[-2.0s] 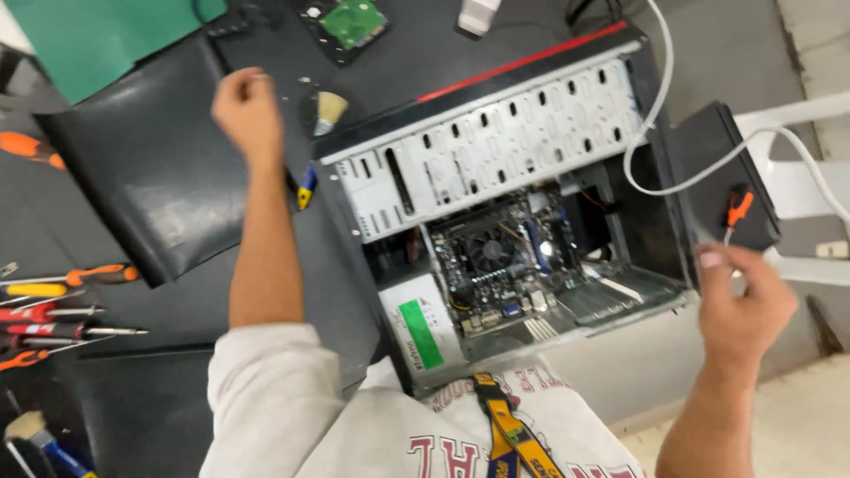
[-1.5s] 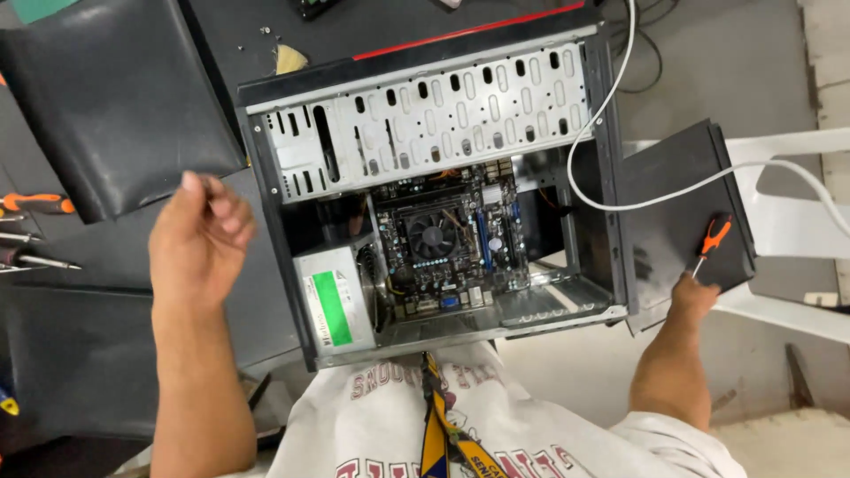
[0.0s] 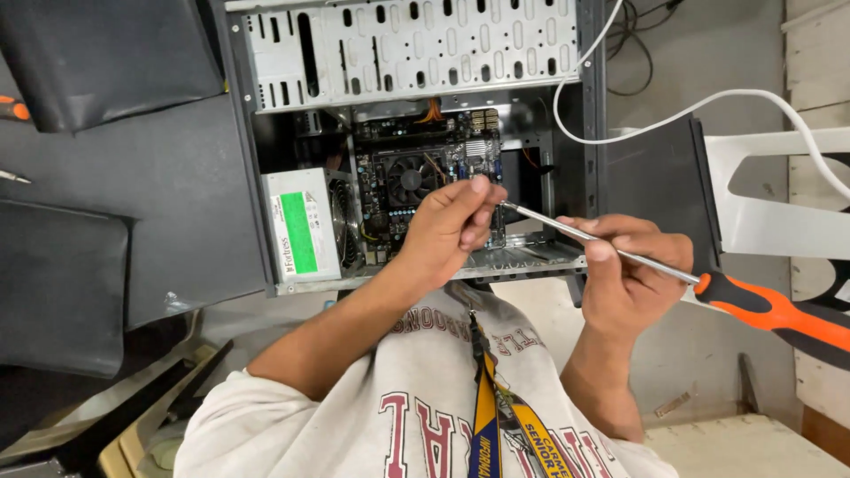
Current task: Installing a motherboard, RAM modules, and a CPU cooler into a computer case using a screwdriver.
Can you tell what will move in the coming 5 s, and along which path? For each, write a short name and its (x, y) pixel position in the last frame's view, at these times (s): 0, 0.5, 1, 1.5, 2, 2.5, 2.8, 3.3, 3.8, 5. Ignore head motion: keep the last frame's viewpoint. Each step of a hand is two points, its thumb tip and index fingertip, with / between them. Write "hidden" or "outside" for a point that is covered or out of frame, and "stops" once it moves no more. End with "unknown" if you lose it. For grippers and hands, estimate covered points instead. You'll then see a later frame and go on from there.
long orange and black screwdriver: (697, 281) (676, 270) (668, 269) (638, 256) (606, 235) (632, 234) (654, 244) (657, 254) (646, 252) (656, 249)
small metal screw: (501, 203) (492, 198) hidden hidden hidden (439, 169) (438, 180) (425, 202) (434, 208) (445, 225)
left hand: (482, 184)/(503, 197) (480, 189)/(503, 189) (477, 196)/(506, 205) (465, 194)/(467, 224) (429, 149)/(479, 166) (432, 169)/(459, 158) (424, 184)/(446, 168) (430, 214)/(430, 202) (433, 211)/(430, 205) (443, 234)/(445, 221)
right hand: (596, 241)/(621, 243) (582, 229)/(600, 239) (565, 238)/(588, 245) (677, 305)/(691, 223) (704, 282)/(708, 259) (752, 281)/(743, 259) (774, 288)/(771, 252) (780, 281)/(772, 253) (770, 287)/(765, 248) (795, 299)/(772, 243)

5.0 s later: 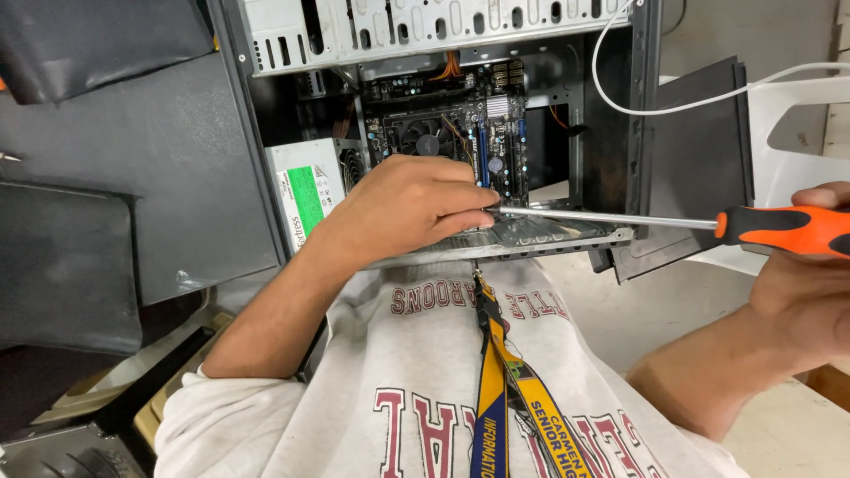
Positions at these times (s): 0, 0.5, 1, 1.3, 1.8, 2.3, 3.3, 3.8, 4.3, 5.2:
long orange and black screwdriver: (719, 226) (711, 218) (702, 210) (599, 207) (565, 212) (552, 210) (536, 218) (529, 218) (525, 226) (717, 168)
small metal screw: (491, 208) (495, 222) (516, 178) hidden hidden hidden hidden hidden hidden hidden
left hand: (490, 219)/(490, 204) (493, 237)/(501, 218) (467, 109)/(451, 137) (494, 110)/(437, 85) (481, 130)/(432, 73) (481, 129)/(432, 66) (517, 238)/(522, 220) (513, 232)/(527, 227) (453, 124)/(470, 100) (439, 168)/(462, 74)

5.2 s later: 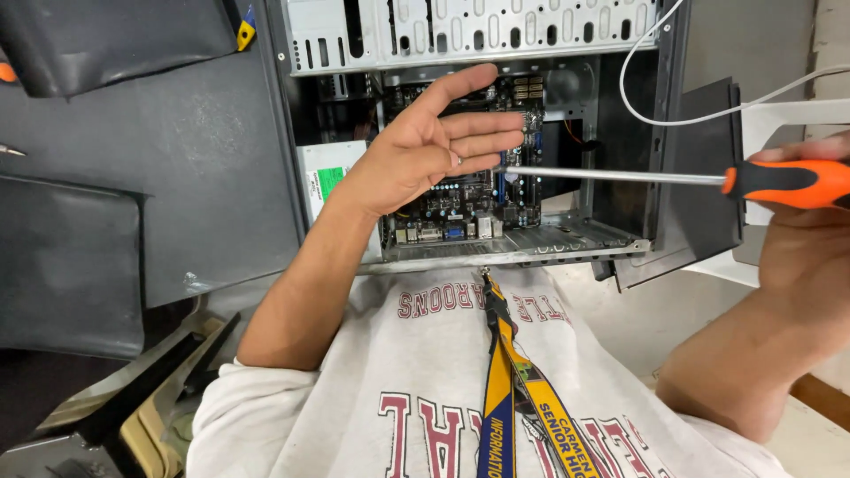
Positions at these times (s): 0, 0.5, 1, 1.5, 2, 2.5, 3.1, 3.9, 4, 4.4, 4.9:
long orange and black screwdriver: (728, 181) (687, 173) (671, 168) (514, 96) (472, 152) (432, 83) (397, 76) (371, 99) (368, 102) (373, 103) (379, 104)
left hand: (461, 169)/(490, 78) (459, 174)/(496, 95) (453, 168)/(489, 90) (299, 71)/(294, 33) (320, 82)/(335, 53) (467, 164)/(462, 121) (462, 159)/(452, 114) (478, 175)/(463, 145) (477, 179)/(461, 153) (470, 169)/(460, 162) (452, 165)/(458, 152)
right hand: outside/(815, 151) (820, 184)/(795, 145) (780, 188)/(805, 133) (569, 112)/(668, 61) (508, 174)/(574, 133) (462, 79)/(500, 5) (410, 85)/(408, 18) (360, 110)/(383, 50) (382, 95)/(367, 63) (365, 112)/(374, 72) (383, 113)/(379, 80)

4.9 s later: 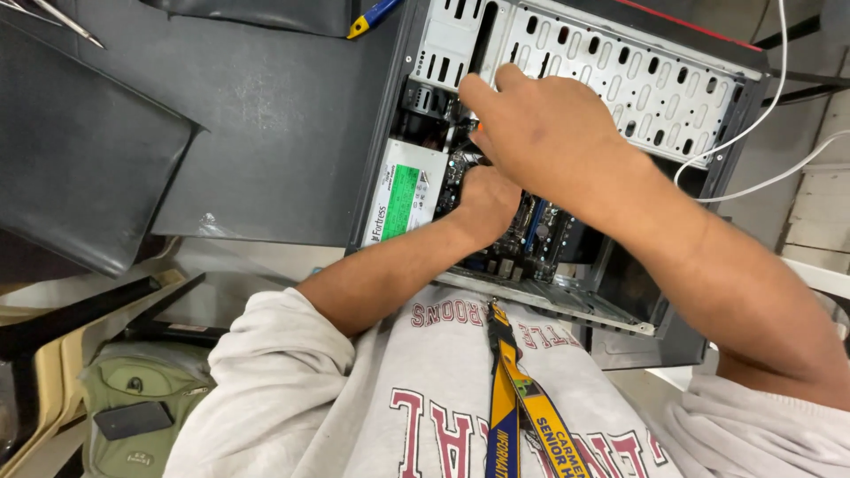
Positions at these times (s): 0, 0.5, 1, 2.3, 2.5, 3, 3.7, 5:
long orange and black screwdriver: (479, 127) (507, 121) (663, 145) (644, 166) (679, 177) (713, 194) (718, 194) (693, 188)
left hand: (490, 202)/(500, 193) (507, 203)/(511, 162) (501, 207)/(509, 160) (491, 216)/(499, 162) (514, 216)/(510, 166) (551, 187)/(542, 183) (546, 194)/(518, 189) (540, 199)/(514, 194)
right hand: (480, 136)/(489, 109) (536, 128)/(528, 99) (741, 144)/(797, 102) (677, 166)/(708, 144) (734, 178)/(779, 152) (825, 210)/outside (828, 206)/outside (794, 189)/outside

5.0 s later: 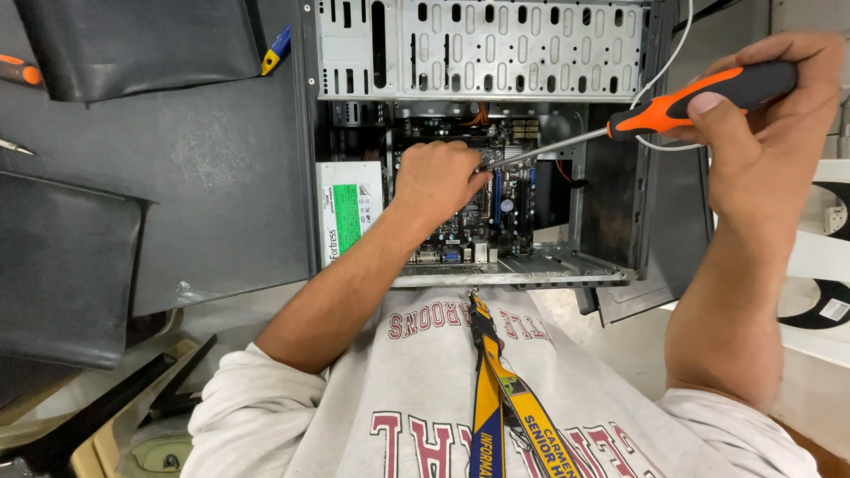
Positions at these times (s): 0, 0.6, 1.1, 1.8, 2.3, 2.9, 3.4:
long orange and black screwdriver: (615, 127) (617, 129) (615, 128) (598, 157) (599, 144) (578, 119) (566, 111)
left hand: (490, 176)/(465, 178) (490, 177)/(462, 180) (492, 178)/(465, 180) (495, 177)/(467, 184) (499, 180)/(472, 184) (460, 212)/(452, 154) (467, 210)/(447, 160)
right hand: (707, 101)/(752, 57) (709, 99)/(759, 55) (705, 98)/(756, 54) (668, 163)/(724, 116) (687, 141)/(750, 59) (613, 120)/(637, 70) (597, 104)/(615, 60)

